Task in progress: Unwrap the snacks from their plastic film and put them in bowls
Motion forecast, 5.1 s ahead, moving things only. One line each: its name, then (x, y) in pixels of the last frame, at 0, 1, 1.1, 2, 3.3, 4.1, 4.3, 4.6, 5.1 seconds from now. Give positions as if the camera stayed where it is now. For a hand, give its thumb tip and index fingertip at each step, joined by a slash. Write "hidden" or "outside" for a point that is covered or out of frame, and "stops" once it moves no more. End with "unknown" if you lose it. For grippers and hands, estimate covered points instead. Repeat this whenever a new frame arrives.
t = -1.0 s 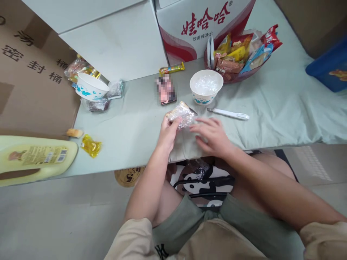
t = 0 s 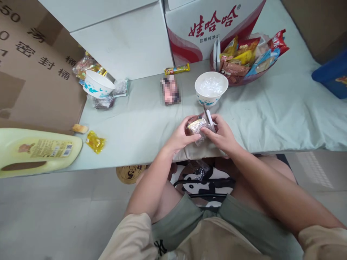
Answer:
yellow and brown snack packets: (196, 126) (186, 118) (195, 124) (195, 131) (193, 130) (195, 132) (206, 132) (210, 128) outside
clear plastic film: (197, 128) (188, 118) (197, 124) (184, 131) (190, 139) (187, 144) (194, 140) (197, 142) (193, 132)
white craft knife: (209, 118) (218, 119) (222, 119) stops
left hand: (203, 135)/(198, 118) (188, 120)/(178, 112) (193, 124)/(185, 117) (175, 129)/(172, 115) (179, 141)/(181, 140) (181, 124)/(181, 126) (192, 126)/(190, 127) (189, 123)/(187, 123) (180, 113)/(177, 114)
right hand: (200, 129)/(204, 122) (218, 122)/(213, 118) (221, 120)/(217, 115) (203, 133)/(200, 128) (213, 142)/(208, 142) (198, 142)/(198, 132) (198, 140)/(199, 122) (206, 134)/(204, 122) (289, 10)/outside

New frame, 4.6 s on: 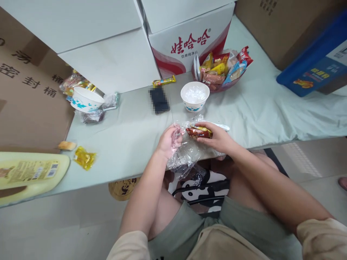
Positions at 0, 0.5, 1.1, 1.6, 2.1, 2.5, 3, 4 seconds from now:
yellow and brown snack packets: (199, 132) (251, 28) (216, 41) (216, 51) stops
clear plastic film: (188, 147) (184, 137) (182, 131) (183, 134) (176, 137) (178, 146) (181, 131) (184, 142)
left hand: (180, 129)/(177, 129) (170, 120)/(167, 122) (169, 116)/(166, 119) (171, 117)/(168, 120) (164, 122)/(166, 125) (163, 129)/(164, 134) (161, 118)/(159, 122) (163, 117)/(162, 121)
right hand: (197, 138)/(194, 127) (245, 35)/(247, 22) (224, 41)/(222, 37) (231, 50)/(234, 49) (208, 108)/(203, 98) (195, 128)/(198, 130) (206, 122)/(207, 110) (206, 135)/(204, 113)

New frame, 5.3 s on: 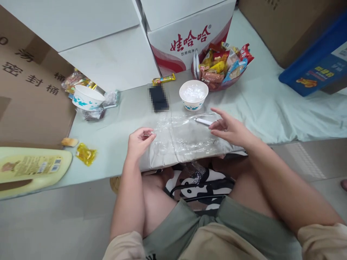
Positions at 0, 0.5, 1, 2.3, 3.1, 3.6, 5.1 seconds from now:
clear plastic film: (182, 137) (179, 134) (182, 133) (185, 133) (189, 139) (184, 136) (189, 123)
left hand: (156, 135)/(153, 131) (144, 127)/(142, 129) (150, 122)/(148, 123) (180, 128)/(176, 128) (170, 131)/(173, 132) (176, 137)/(166, 122) (172, 128)/(164, 123)
right hand: (210, 131)/(208, 108) (217, 114)/(215, 120) (211, 123)/(213, 108) (186, 130)/(190, 131) (201, 129)/(196, 130) (193, 131)/(196, 110) (199, 124)/(204, 122)

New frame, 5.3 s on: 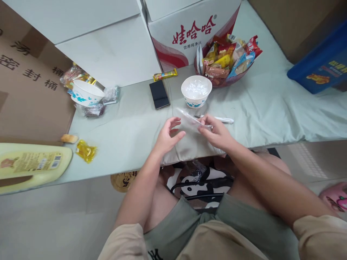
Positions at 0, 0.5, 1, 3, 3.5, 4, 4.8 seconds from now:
clear plastic film: (191, 120) (188, 136) (191, 133) hidden hidden hidden hidden
dark brown snack packets: (93, 110) (93, 110) (93, 110) (93, 110) (97, 108) (83, 124) (175, 120)
clear plastic film: (92, 110) (92, 110) (92, 110) (92, 110) (97, 108) (80, 123) (175, 119)
left hand: (185, 132)/(179, 122) (190, 132)/(188, 133) (192, 136)/(188, 126) (110, 90)/(101, 86) (109, 117)/(105, 112) (85, 125)/(59, 118) (161, 116)/(165, 109)
right hand: (197, 128)/(203, 128) (190, 137)/(191, 121) (192, 129)/(195, 127) (202, 124)/(201, 126) (189, 131)/(189, 133) (197, 134)/(195, 136) (186, 128)/(180, 124)

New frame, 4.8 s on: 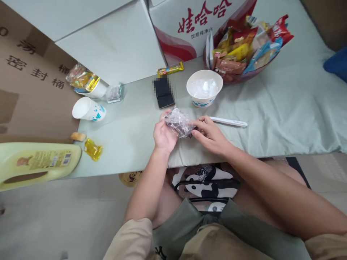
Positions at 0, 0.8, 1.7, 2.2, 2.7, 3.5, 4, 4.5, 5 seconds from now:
white craft knife: (226, 121) (226, 121) (219, 119) (197, 127) (212, 119) (214, 119) stops
dark brown snack packets: (179, 123) (188, 127) (169, 121) (181, 120) (181, 126) (187, 127) (189, 129) (188, 136) (188, 134)
clear plastic film: (179, 122) (186, 126) (169, 120) (181, 120) (180, 125) (191, 125) (179, 132) (178, 135) (182, 137)
left hand: (164, 119)/(168, 110) (193, 137)/(183, 114) (175, 124)/(161, 112) (190, 130)/(177, 115) (172, 119)/(166, 118) (175, 133)/(172, 129) (157, 115)/(159, 124) (158, 111)/(160, 121) (156, 111)/(161, 121)
right hand: (192, 132)/(184, 127) (191, 137)/(195, 122) (218, 120)/(217, 112) (196, 129)/(193, 133) (210, 124)/(203, 114) (209, 128)/(206, 127) (199, 132)/(198, 135) (196, 139)/(194, 134) (199, 143)/(184, 140)

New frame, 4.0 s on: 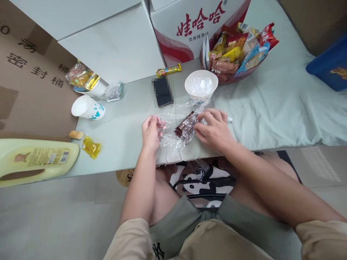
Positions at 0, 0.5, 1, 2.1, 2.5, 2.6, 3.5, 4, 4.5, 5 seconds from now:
dark brown snack packets: (187, 125) (186, 132) (186, 130) (254, 66) (219, 26) (216, 36) (212, 46) stops
clear plastic film: (178, 127) (177, 130) (180, 132) (190, 135) (188, 134) (188, 133) (174, 135) (187, 139) (196, 140) (198, 143)
left hand: (156, 112)/(158, 121) (158, 107)/(160, 118) (156, 106)/(160, 117) (156, 111)/(157, 117) (157, 110)/(157, 116) (156, 111)/(157, 116) (158, 114)/(155, 113) (166, 122)/(166, 124) (175, 153)/(183, 148) (168, 158)/(172, 155)
right hand: (197, 127)/(196, 131) (194, 134)/(191, 130) (196, 138)/(183, 135) (254, 63)/(261, 45) (213, 20)/(227, 12) (211, 27)/(225, 20) (200, 138)/(191, 132) (215, 161)/(204, 148) (227, 163)/(221, 151) (233, 149)/(231, 156)

